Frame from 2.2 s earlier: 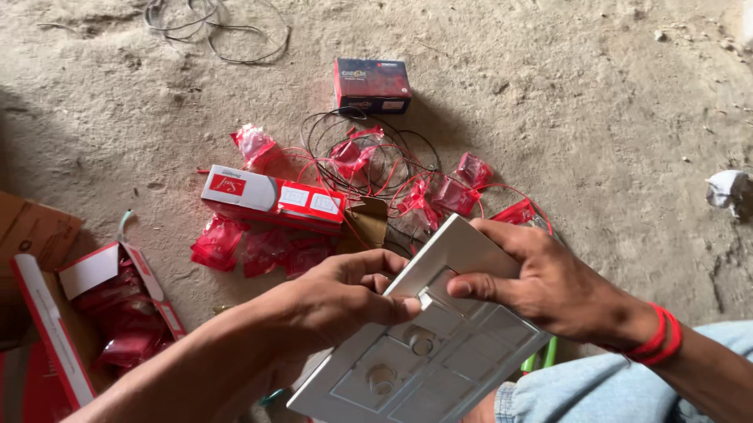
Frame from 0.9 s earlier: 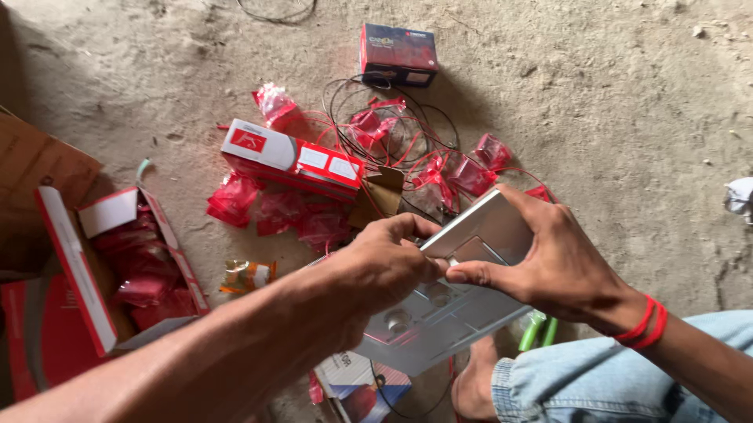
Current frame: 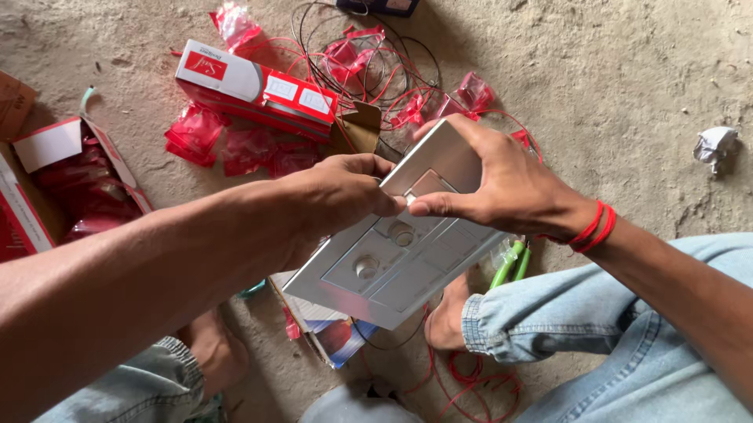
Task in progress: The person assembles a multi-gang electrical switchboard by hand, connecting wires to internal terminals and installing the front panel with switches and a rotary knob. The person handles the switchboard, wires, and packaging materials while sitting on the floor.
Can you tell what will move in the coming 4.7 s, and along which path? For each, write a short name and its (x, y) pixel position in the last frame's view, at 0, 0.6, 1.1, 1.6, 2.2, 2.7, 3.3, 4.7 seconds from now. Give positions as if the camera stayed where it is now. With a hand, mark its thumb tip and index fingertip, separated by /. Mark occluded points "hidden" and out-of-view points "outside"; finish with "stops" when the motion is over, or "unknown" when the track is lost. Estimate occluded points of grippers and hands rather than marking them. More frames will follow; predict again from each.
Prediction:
left hand: (405, 203)/(405, 186) (406, 183)/(410, 170) (402, 197)/(409, 182) (403, 199)/(407, 179) (414, 192)/(415, 171) (421, 194)/(422, 172) (422, 201)/(416, 199) (413, 212)/(406, 218)
right hand: (414, 213)/(420, 142) (413, 195)/(423, 146) (408, 204)/(430, 164) (414, 203)/(424, 167) (421, 202)/(431, 159) (428, 206)/(427, 151) (440, 213)/(429, 146) (414, 221)/(440, 143)

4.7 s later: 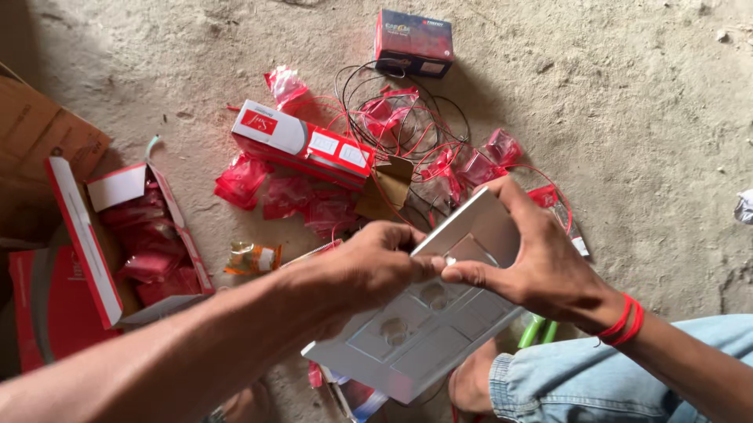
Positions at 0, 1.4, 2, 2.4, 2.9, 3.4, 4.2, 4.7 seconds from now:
white multi-gang switchboard: (429, 301) (423, 265) (424, 268) (427, 261) (430, 248) (425, 270) (423, 265) (422, 264)
left hand: (445, 268)/(437, 272) (433, 245)/(432, 234) (438, 255)/(425, 209) (436, 255)/(434, 207) (437, 236)/(441, 198) (445, 224)/(449, 212) (443, 216)/(454, 207) (443, 212)/(448, 212)
right hand: (446, 279)/(473, 204) (442, 245)/(452, 188) (439, 233)/(457, 169) (449, 240)/(443, 191) (469, 221)/(463, 189) (464, 215)/(477, 136) (487, 253)/(474, 227) (479, 268)/(477, 248)

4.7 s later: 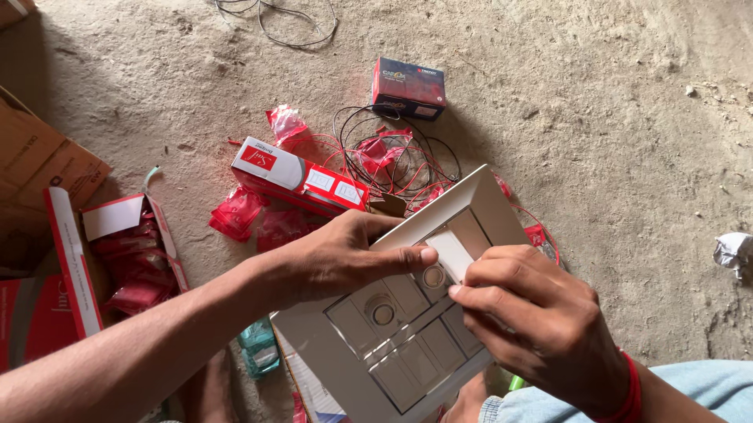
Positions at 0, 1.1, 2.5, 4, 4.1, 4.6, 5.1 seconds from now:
white multi-gang switchboard: (409, 305) (404, 303) (402, 306) (430, 245) (431, 237) (410, 275) (399, 277)
left hand: (430, 257)/(436, 253) (424, 257)/(426, 247) (421, 315)/(429, 255) (358, 186)/(348, 191) (363, 184)/(347, 194) (340, 240)/(328, 231) (325, 245)/(315, 232)
right hand: (465, 311)/(463, 292) (470, 296)/(456, 279) (452, 283)/(453, 187) (524, 201)/(495, 192) (534, 199)/(503, 183) (504, 227)/(477, 217) (485, 232)/(465, 222)

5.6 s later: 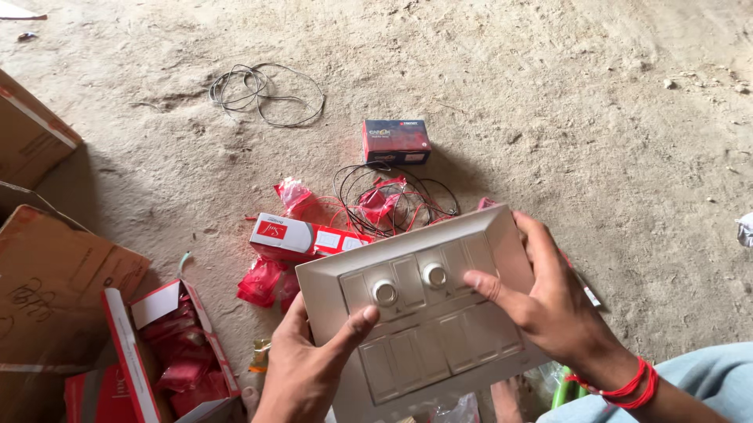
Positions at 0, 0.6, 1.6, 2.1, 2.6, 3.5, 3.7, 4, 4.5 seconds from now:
white multi-gang switchboard: (421, 315) (414, 342) (426, 341) (436, 350) (441, 352) (430, 302) (431, 305) (426, 304) (422, 299)
left hand: (366, 309)/(347, 281) (313, 285)/(349, 319) (319, 281)/(354, 317) (339, 284)/(368, 318) (338, 283)/(370, 320) (364, 305)/(354, 273) (371, 312)/(356, 266) (368, 307)/(347, 281) (357, 292)/(319, 277)
right hand: (471, 274)/(493, 213) (439, 322)/(430, 290) (441, 326)/(440, 272) (415, 360)/(412, 301) (456, 295)/(445, 261) (490, 263)/(483, 244) (492, 268)/(483, 249) (485, 276)/(478, 252) (490, 274)/(470, 248)

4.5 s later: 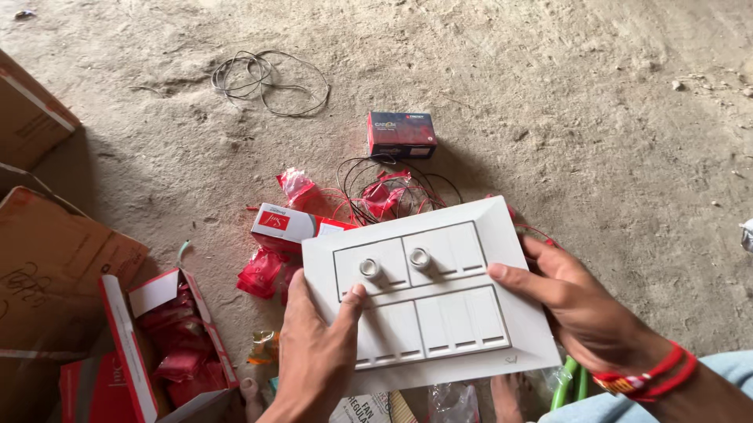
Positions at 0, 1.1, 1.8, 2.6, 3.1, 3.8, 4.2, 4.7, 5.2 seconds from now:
white multi-gang switchboard: (426, 294) (396, 307) (406, 295) (403, 303) (428, 307) (427, 307) (430, 297) (416, 297) (418, 302)
left hand: (360, 285)/(321, 268) (351, 325)/(382, 271) (360, 324)/(393, 269) (357, 317)/(380, 268) (373, 322)/(397, 273) (375, 335)/(401, 282) (381, 316)/(398, 273) (367, 319)/(383, 276) (368, 326)/(382, 281)
right hand: (496, 270)/(475, 244) (448, 350)/(454, 280) (564, 230)/(548, 236) (457, 325)/(460, 309) (601, 192)/(597, 178) (495, 260)/(483, 251) (565, 214)/(552, 202) (617, 183)/(592, 179) (506, 253)/(488, 248)

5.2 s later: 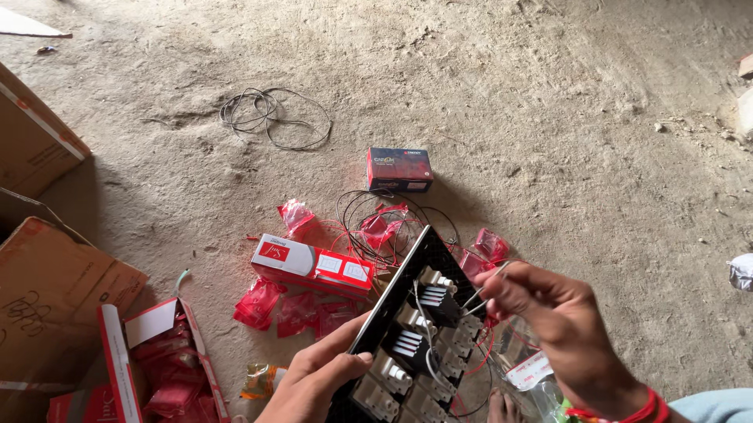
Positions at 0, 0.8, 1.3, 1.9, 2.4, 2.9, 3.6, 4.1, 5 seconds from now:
white multi-gang switchboard: (414, 337) (403, 334) (404, 341) (394, 329) (384, 338) (384, 346) (367, 340) (378, 343) (368, 305)
left hand: (364, 362)/(379, 315) (356, 353)/(372, 310) (357, 363)/(372, 317) (352, 342)/(367, 302) (345, 350)/(360, 310) (344, 352)/(367, 315) (323, 321)/(343, 295) (301, 303)/(326, 305) (308, 321)/(296, 309)
right hand: (500, 290)/(482, 285) (583, 227)/(560, 220) (480, 309)/(467, 299) (519, 259)/(500, 255) (489, 310)/(486, 277) (493, 295)/(486, 281) (520, 260)/(513, 244) (475, 283)/(458, 291) (433, 323)/(429, 317)

